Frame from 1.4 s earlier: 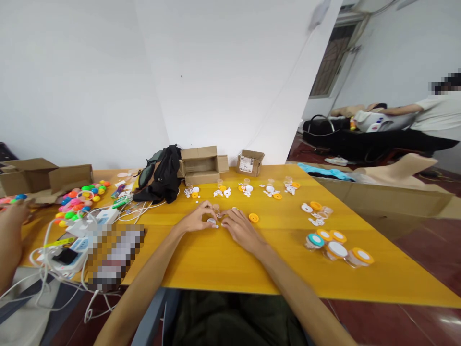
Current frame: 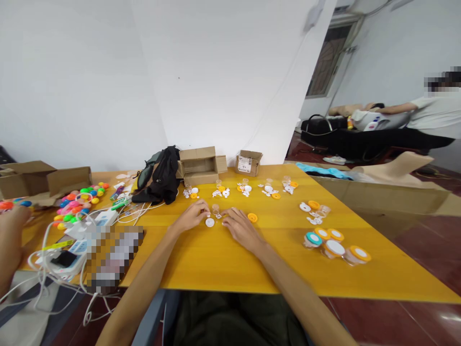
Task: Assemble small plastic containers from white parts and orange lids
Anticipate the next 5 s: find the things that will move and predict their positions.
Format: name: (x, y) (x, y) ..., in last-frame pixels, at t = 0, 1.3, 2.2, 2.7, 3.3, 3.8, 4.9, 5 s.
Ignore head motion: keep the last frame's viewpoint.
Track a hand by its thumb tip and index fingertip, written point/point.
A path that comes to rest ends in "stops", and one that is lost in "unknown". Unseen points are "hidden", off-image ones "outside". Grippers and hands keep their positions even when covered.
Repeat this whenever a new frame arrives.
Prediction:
white round plastic disc: (210, 222) (213, 223) (218, 230) stops
left hand: (210, 213)/(209, 218) (213, 218)/(215, 222) (217, 223)/(218, 228) (218, 225)/(219, 231) (217, 230)/(219, 234) (216, 232)/(220, 235) (221, 236)/(219, 237) (220, 236)/(219, 237)
right hand: (224, 222)/(220, 226) (223, 222)/(220, 227) (222, 223)/(220, 228) (222, 225)/(219, 230) (222, 226)/(218, 231) (222, 227)/(217, 231) (222, 231)/(218, 235) (222, 231)/(218, 236)

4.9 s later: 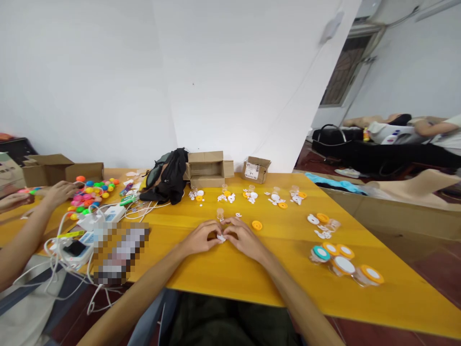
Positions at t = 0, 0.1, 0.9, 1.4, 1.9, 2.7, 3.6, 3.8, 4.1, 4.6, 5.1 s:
left hand: (224, 240)/(222, 241) (224, 240)/(222, 241) (223, 241)/(222, 240) (223, 243)/(222, 242) (219, 240)/(219, 234) (220, 237)/(219, 231) (220, 237)/(220, 234) stops
right hand: (226, 235)/(221, 239) (226, 235)/(221, 240) (227, 235)/(221, 240) (229, 228)/(224, 235) (227, 229)/(220, 232) (226, 229)/(221, 234) (225, 235)/(216, 234) (227, 236)/(216, 234) (228, 233)/(218, 232) (249, 214)/(243, 216) (251, 217)/(256, 222)

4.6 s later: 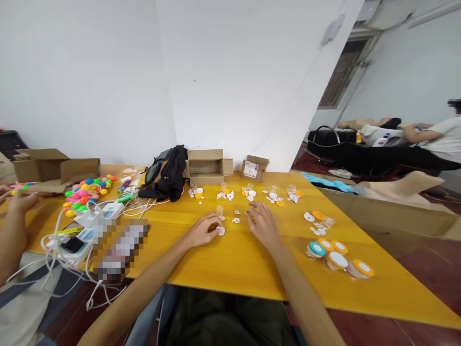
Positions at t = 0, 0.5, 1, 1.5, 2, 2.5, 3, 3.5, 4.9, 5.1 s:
orange round lid: (254, 222) (254, 222) (247, 220) hidden hidden hidden hidden (242, 218) (222, 224) (221, 225)
right hand: (248, 212)/(242, 214) (250, 214)/(254, 219) (241, 217)/(241, 217) (238, 215)/(237, 215) (235, 217)/(234, 218) (234, 219)/(232, 220) (243, 215)/(243, 217) (236, 219)/(235, 216) (221, 226)/(225, 229) (220, 228)/(223, 231)

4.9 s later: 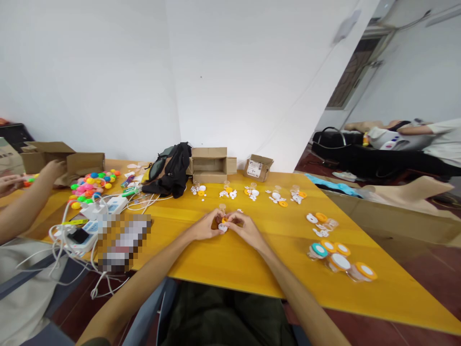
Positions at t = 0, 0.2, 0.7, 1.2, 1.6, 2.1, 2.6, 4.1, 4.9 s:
white round plastic disc: (223, 228) (222, 229) hidden hidden hidden hidden hidden hidden (221, 218)
left hand: (226, 232)/(225, 222) (227, 232)/(224, 222) (227, 232)/(222, 222) (228, 232)/(221, 222) (227, 232)/(221, 222) (227, 231)/(222, 221) (228, 231)/(223, 223) (226, 231)/(224, 223) (225, 223)/(220, 213)
right hand: (223, 223)/(227, 227) (222, 225)/(225, 228) (221, 227)/(223, 232) (220, 229)/(222, 232) (220, 230)/(222, 231) (221, 225)/(221, 230) (225, 219)/(221, 225) (223, 227)/(219, 230) (225, 221)/(220, 212)

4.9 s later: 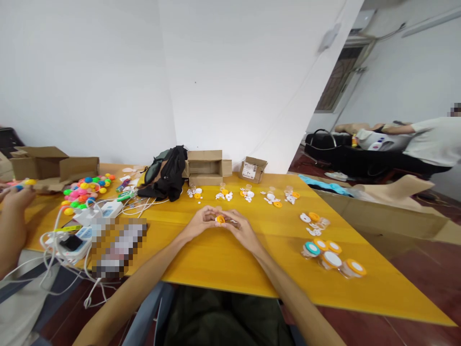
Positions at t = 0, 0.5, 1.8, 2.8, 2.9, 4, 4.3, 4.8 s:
left hand: (222, 225)/(217, 215) (221, 221)/(221, 218) (224, 234)/(217, 221) (220, 232)/(220, 224) (219, 232)/(219, 224) (223, 230)/(223, 227) (222, 228)/(222, 226) (219, 227)/(222, 226)
right hand: (221, 223)/(216, 214) (222, 223)/(216, 215) (219, 227)/(217, 225) (222, 223)/(219, 223) (228, 218)/(224, 219) (236, 216)/(230, 219) (231, 220)/(227, 220) (229, 220)/(226, 223)

